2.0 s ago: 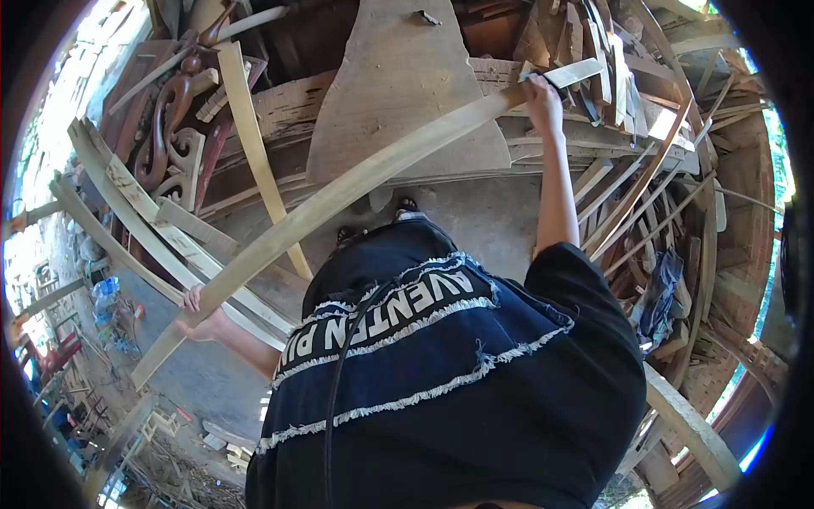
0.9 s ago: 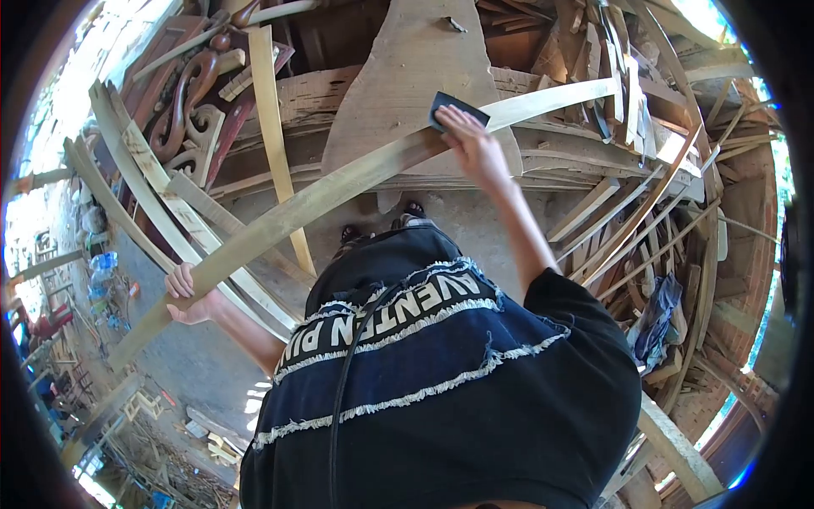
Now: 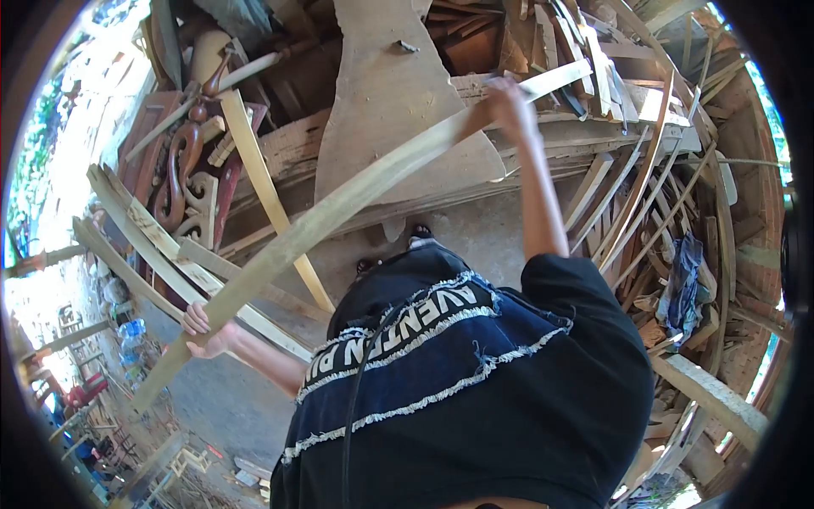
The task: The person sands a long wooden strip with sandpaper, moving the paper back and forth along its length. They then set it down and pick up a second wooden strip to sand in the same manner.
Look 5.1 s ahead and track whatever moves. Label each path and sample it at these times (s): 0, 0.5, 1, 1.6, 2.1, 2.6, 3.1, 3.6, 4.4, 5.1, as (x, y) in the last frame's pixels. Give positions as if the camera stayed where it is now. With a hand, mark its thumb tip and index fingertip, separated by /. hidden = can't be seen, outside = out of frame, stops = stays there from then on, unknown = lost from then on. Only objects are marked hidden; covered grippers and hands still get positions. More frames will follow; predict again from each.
long pale wooden strip: (346, 200) (352, 193) (343, 195) (297, 228) (270, 253) (246, 265) (247, 270) (256, 265) (236, 274) (297, 217)
dark sandpaper piece: (505, 81) (552, 72) (504, 79) (419, 134) (288, 232) (245, 271) (263, 239) (382, 159) (242, 252) (257, 227)
left hand: (191, 344)/(194, 335) (190, 336)/(194, 327) (191, 329)/(196, 321) (185, 327)/(192, 319) (184, 325)/(197, 315) (181, 327)/(192, 315) (185, 323)/(196, 310) (191, 319)/(201, 307) (185, 314)/(183, 286) (182, 306)/(185, 279)
right hand: (491, 99)/(485, 91) (541, 75)/(542, 70) (504, 96)/(500, 86) (428, 156)/(418, 136) (301, 247)/(284, 230) (260, 281)/(243, 267) (273, 263)/(262, 244) (366, 182)/(365, 168) (246, 274)/(236, 256) (261, 250)/(254, 236)

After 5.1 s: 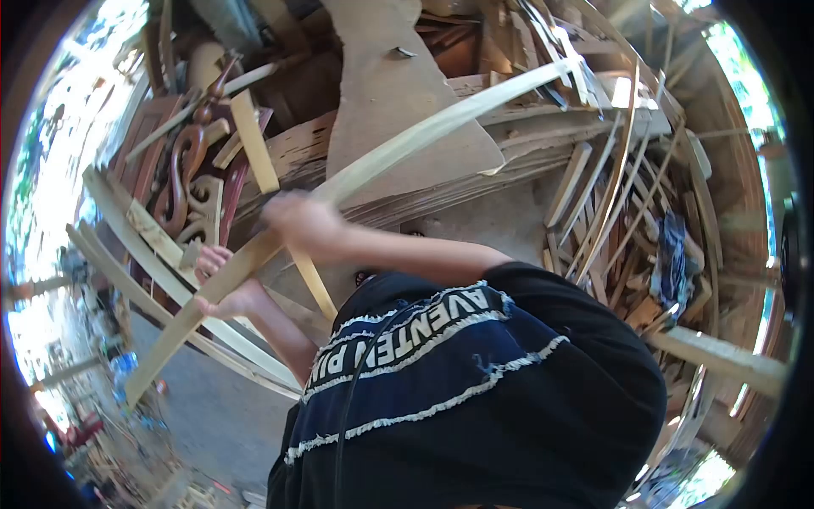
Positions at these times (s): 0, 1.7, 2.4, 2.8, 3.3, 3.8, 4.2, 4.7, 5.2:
long pale wooden strip: (323, 199) (365, 177) (353, 188) (352, 195) (353, 197) (365, 192) (353, 205) (319, 225) (299, 240)
dark sandpaper piece: (285, 206) (506, 81) (484, 86) (516, 75) (441, 118) (501, 77) (520, 72) (388, 154) (308, 220)
left hand: (195, 299)/(199, 269) (204, 301)/(196, 266) (200, 314)/(212, 284) (208, 332)/(230, 296) (217, 330)/(239, 297) (223, 328)/(241, 299) (235, 326)/(248, 296) (233, 320)/(249, 289) (235, 299)/(250, 283)
right hand: (290, 230)/(281, 216) (501, 90)/(498, 84) (475, 97)/(475, 85) (512, 81)/(513, 73) (444, 125)/(439, 111) (503, 86)/(500, 79) (517, 81)/(513, 77) (398, 174)/(385, 159) (323, 232)/(305, 218)

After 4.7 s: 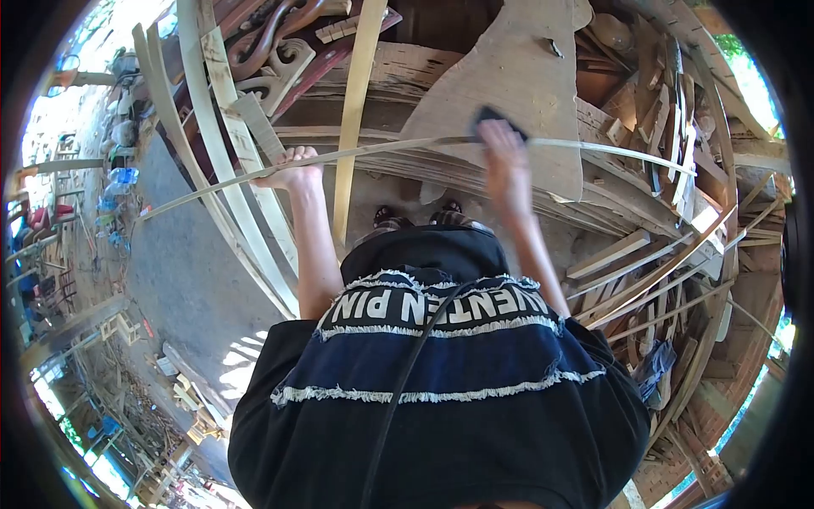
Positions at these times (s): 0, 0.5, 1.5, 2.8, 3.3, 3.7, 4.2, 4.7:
long pale wooden strip: (388, 146) (360, 149) (342, 149) (337, 147) (357, 144) (361, 151) (364, 153) (386, 151)
dark sandpaper piece: (499, 126) (386, 136) (388, 126) (385, 140) (400, 131) (401, 131) (348, 145) (335, 157)
left hand: (250, 188)/(283, 167) (263, 169)/(287, 162) (291, 148)/(294, 156) (277, 140)/(277, 137) (285, 145)/(290, 138) (287, 152)/(287, 148) (289, 161)/(287, 166) (294, 156)/(292, 157)
right hand: (495, 150)/(493, 128) (392, 156)/(385, 133) (387, 157)/(374, 134) (385, 170)/(372, 144) (392, 159)/(385, 133) (393, 157)/(384, 133) (351, 175)/(337, 152) (348, 178)/(333, 157)

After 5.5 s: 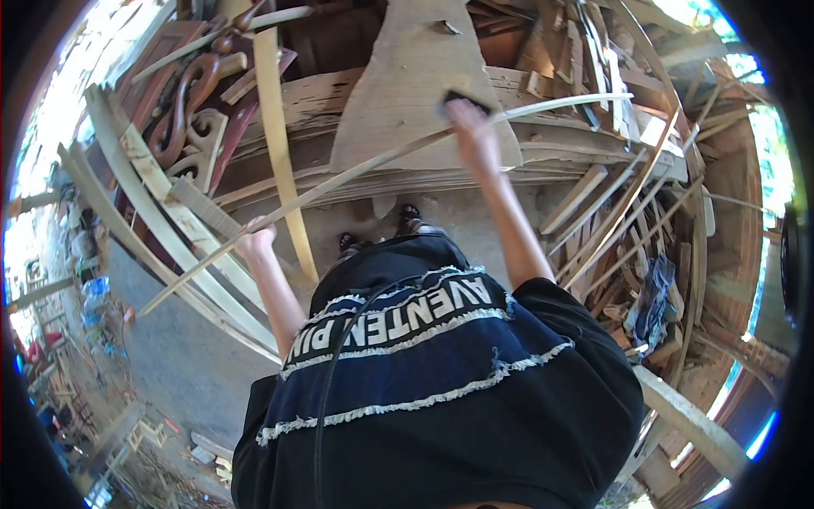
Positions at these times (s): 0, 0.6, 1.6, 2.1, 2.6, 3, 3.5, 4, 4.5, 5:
long pale wooden strip: (369, 165) (382, 157) (383, 159) (376, 169) (331, 225) (276, 236) (267, 243) (272, 247) (277, 245) (268, 247)
dark sandpaper piece: (466, 104) (467, 113) (540, 81) (501, 96) (401, 125) (277, 158) (382, 150) (377, 158) (428, 126) (468, 111)
left hand: (240, 229)/(241, 231) (227, 232)/(227, 234) (209, 243)/(212, 245) (173, 289)/(177, 283) (138, 362)/(127, 329) (150, 319)/(165, 318) (149, 325)/(163, 328) (154, 330)/(168, 332) (150, 337)/(164, 339) (144, 339)/(158, 338)
right hand: (460, 128)/(450, 110) (470, 134)/(460, 115) (540, 97)/(542, 82) (515, 96)/(520, 112) (417, 112)/(422, 133) (290, 165)/(306, 164) (378, 170)/(373, 151) (386, 175)/(376, 159) (426, 150)/(420, 131) (453, 127)/(457, 110)

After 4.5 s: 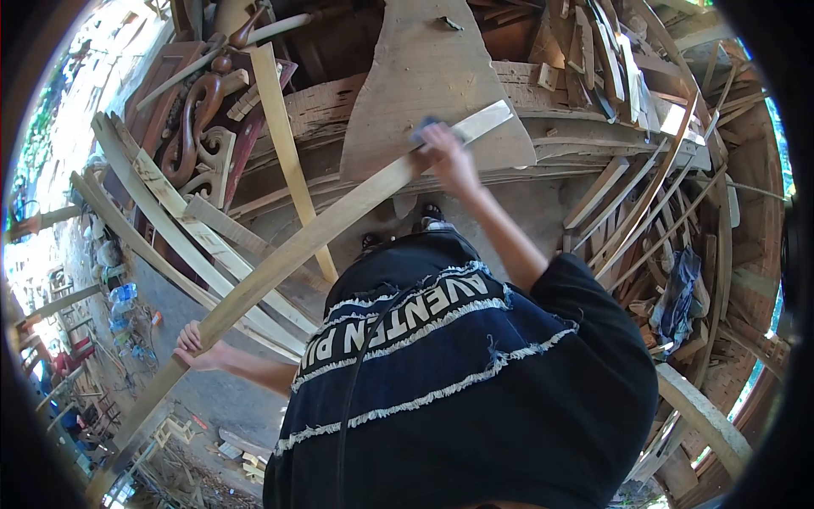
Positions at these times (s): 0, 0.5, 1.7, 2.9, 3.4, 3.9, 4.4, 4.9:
long pale wooden strip: (290, 257) (281, 260) (280, 266) (293, 243) (306, 241) (305, 235) (302, 236) (298, 238)
dark sandpaper piece: (431, 132) (474, 112) (428, 128) (478, 116) (518, 108) (504, 103) (470, 110) (421, 147)
left hand: (172, 348)/(186, 350) (167, 351)/(180, 350) (171, 353)/(182, 353) (156, 386)/(159, 371) (160, 378)/(163, 355) (150, 349)/(163, 335) (149, 343)/(167, 336) (151, 345)/(168, 339)
right hand: (431, 156)/(423, 138) (460, 129)/(463, 111) (424, 153)/(420, 133) (471, 136)/(470, 118) (514, 115)/(513, 105) (503, 117)/(502, 104) (475, 131)/(468, 115) (432, 163)/(421, 144)

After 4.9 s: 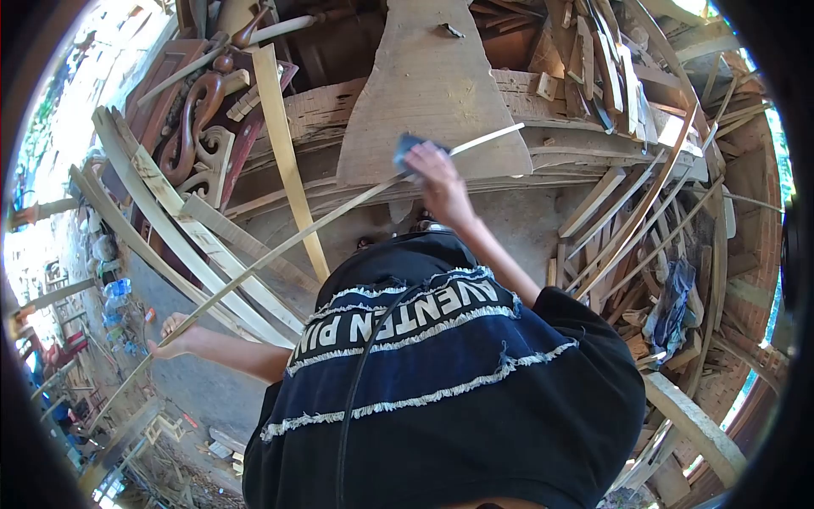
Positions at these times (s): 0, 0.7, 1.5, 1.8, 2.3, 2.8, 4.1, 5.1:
dark sandpaper piece: (417, 154) (438, 136) (504, 137) (472, 140) (460, 141) (440, 155) (519, 142) (498, 120)
left hand: (144, 342)/(162, 337) (150, 354)/(164, 341) (147, 330)/(144, 320) (149, 322)/(144, 315) (153, 321)/(149, 315) (154, 322)/(150, 317) (152, 341)/(151, 334) (147, 381)/(148, 371)
right hand: (428, 171)/(418, 151) (448, 163)/(438, 144) (495, 151)/(496, 137) (474, 157)/(469, 143) (460, 159)/(459, 142) (447, 172)/(443, 150) (503, 155)/(503, 140) (495, 137)/(497, 122)

